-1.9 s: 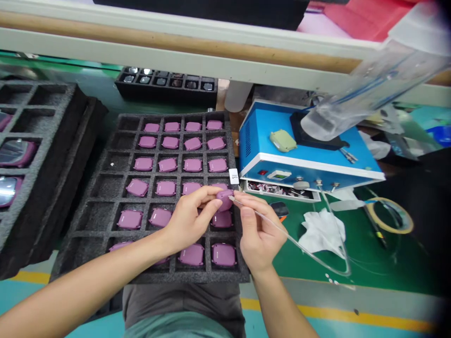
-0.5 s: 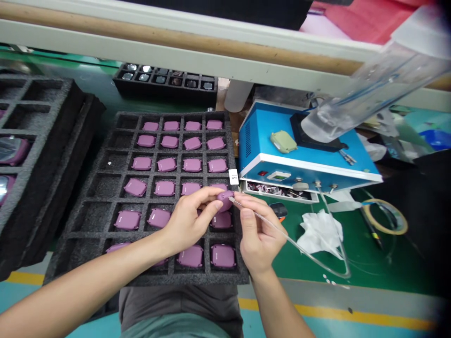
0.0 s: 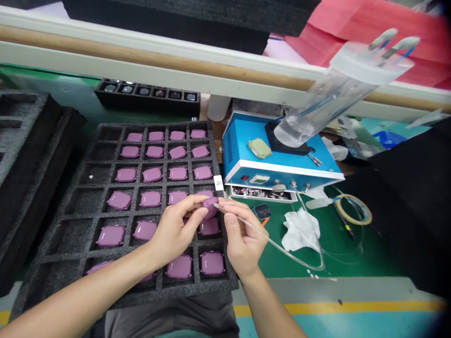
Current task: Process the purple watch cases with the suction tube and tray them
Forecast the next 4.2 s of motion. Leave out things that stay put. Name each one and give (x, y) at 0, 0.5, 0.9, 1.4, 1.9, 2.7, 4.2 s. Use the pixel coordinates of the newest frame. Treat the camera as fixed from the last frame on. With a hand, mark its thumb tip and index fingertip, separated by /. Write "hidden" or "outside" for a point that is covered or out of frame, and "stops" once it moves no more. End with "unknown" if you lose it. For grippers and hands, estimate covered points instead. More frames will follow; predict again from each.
clear suction tube: (285, 253) (286, 253) (287, 253) (287, 252) (286, 252) (287, 252) (275, 258)
purple watch case: (210, 207) (210, 207) (210, 206) (209, 207) (209, 206) (209, 206) (65, 295)
black foam tray of purple cases: (141, 205) (141, 205) (141, 205) (141, 205) (141, 205) (141, 205) (133, 242)
left hand: (207, 209)/(213, 201) (206, 208)/(213, 200) (206, 208)/(213, 200) (207, 207)/(213, 201) (206, 207)/(213, 201) (206, 207)/(213, 200) (56, 298)/(72, 301)
right hand: (227, 214)/(221, 211) (227, 214)/(221, 211) (227, 214)/(221, 211) (227, 214)/(220, 210) (226, 214)/(220, 211) (227, 214)/(220, 210) (218, 225)/(225, 208)

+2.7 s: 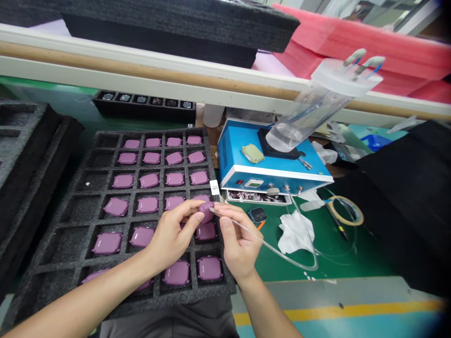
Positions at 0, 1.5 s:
clear suction tube: (280, 254) (271, 262)
purple watch case: (206, 211) (60, 307)
black foam tray of purple cases: (138, 209) (148, 230)
left hand: (203, 212)/(209, 205) (50, 309)/(67, 312)
right hand: (223, 218)/(216, 215) (215, 230)/(222, 212)

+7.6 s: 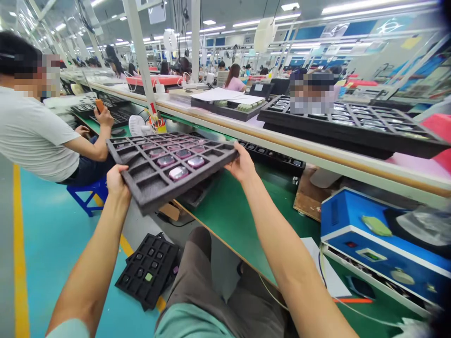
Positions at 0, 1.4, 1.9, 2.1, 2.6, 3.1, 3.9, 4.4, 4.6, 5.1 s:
clear suction tube: (323, 272) (323, 272) (323, 272) (323, 272) (345, 297) outside (422, 330) outside outside outside
black foam tray of glass-faced watch cases: (171, 161) (268, 207) (266, 202) (267, 202) (282, 203) (281, 200) (287, 196) stops
purple watch case: hidden (347, 214) (347, 214) (347, 214) (347, 214) (347, 214) (326, 225) (316, 230) (316, 222) (327, 219)
right hand: (235, 142)/(231, 148) (332, 269)/(345, 258) (361, 281)/(353, 275) (362, 280)/(352, 279) (346, 283)/(356, 288) (428, 336)/outside (368, 257)/(364, 259) (349, 244)/(347, 244) (352, 243)/(344, 240) (341, 241)/(336, 235)

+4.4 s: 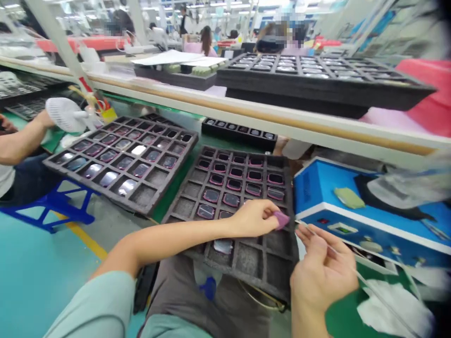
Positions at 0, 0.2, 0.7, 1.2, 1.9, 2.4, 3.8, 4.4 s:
clear suction tube: (366, 284) (381, 292) (371, 286) (369, 291) (370, 291) (369, 291) (358, 284) (358, 284)
purple watch case: (280, 220) (280, 211) (290, 207) (293, 200) (297, 200) (295, 200) (303, 200) (303, 200)
left hand: (276, 219)/(279, 218) (276, 214)/(279, 212) (290, 224)/(285, 211) (294, 217)/(279, 207) (296, 218)/(281, 209) (296, 218)/(282, 209) (292, 216)/(279, 206) (292, 215)/(279, 206)
right hand: (315, 232)/(312, 229) (318, 230)/(310, 225) (307, 227)/(301, 221) (309, 232)/(303, 224) (310, 231)/(305, 222) (309, 230)/(304, 221) (308, 226)/(299, 218) (307, 226)/(299, 217)

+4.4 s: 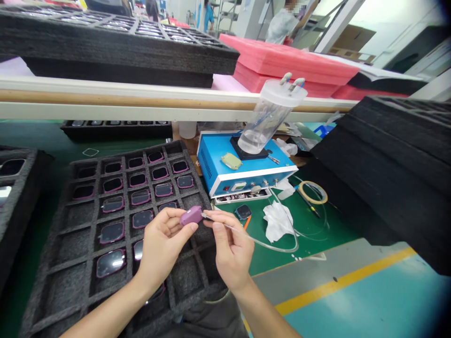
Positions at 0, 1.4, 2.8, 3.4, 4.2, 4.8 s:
clear suction tube: (264, 244) (235, 253) (235, 253) (260, 261) (264, 248) (269, 244)
purple watch case: (192, 217) (178, 207) hidden hidden hidden hidden
purple watch case: (185, 182) (185, 182) (185, 182) (184, 196) (183, 219) (187, 215)
left hand: (200, 223)/(188, 217) (178, 209)/(174, 198) (185, 211)/(191, 207) (198, 189)/(194, 178) (188, 221)/(180, 215) (191, 223)/(182, 219)
right hand: (216, 224)/(207, 220) outside unknown

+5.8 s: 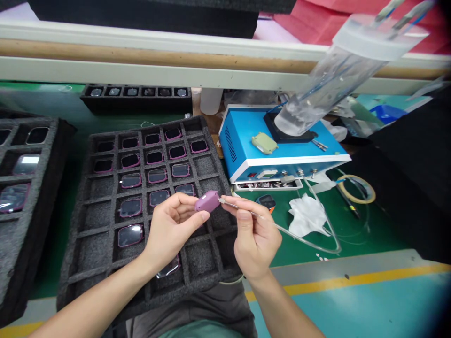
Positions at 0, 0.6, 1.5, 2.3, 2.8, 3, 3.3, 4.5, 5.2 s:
clear suction tube: (296, 238) (291, 234) (292, 233) (292, 234) (292, 233) (292, 233) (292, 234) (284, 243) (276, 259)
left hand: (215, 214)/(203, 207) (215, 211)/(202, 205) (213, 212)/(202, 206) (213, 212)/(202, 205) (214, 212)/(202, 206) (214, 212)/(202, 205) (213, 212)/(202, 205) (208, 204)/(198, 195) (202, 191)/(201, 187)
right hand: (240, 210)/(232, 204) (238, 209)/(229, 203) (236, 208)/(227, 202) (237, 207)/(227, 201) (237, 207)/(227, 202) (237, 208)/(227, 202) (238, 208)/(226, 202) (231, 207)/(237, 186) unknown

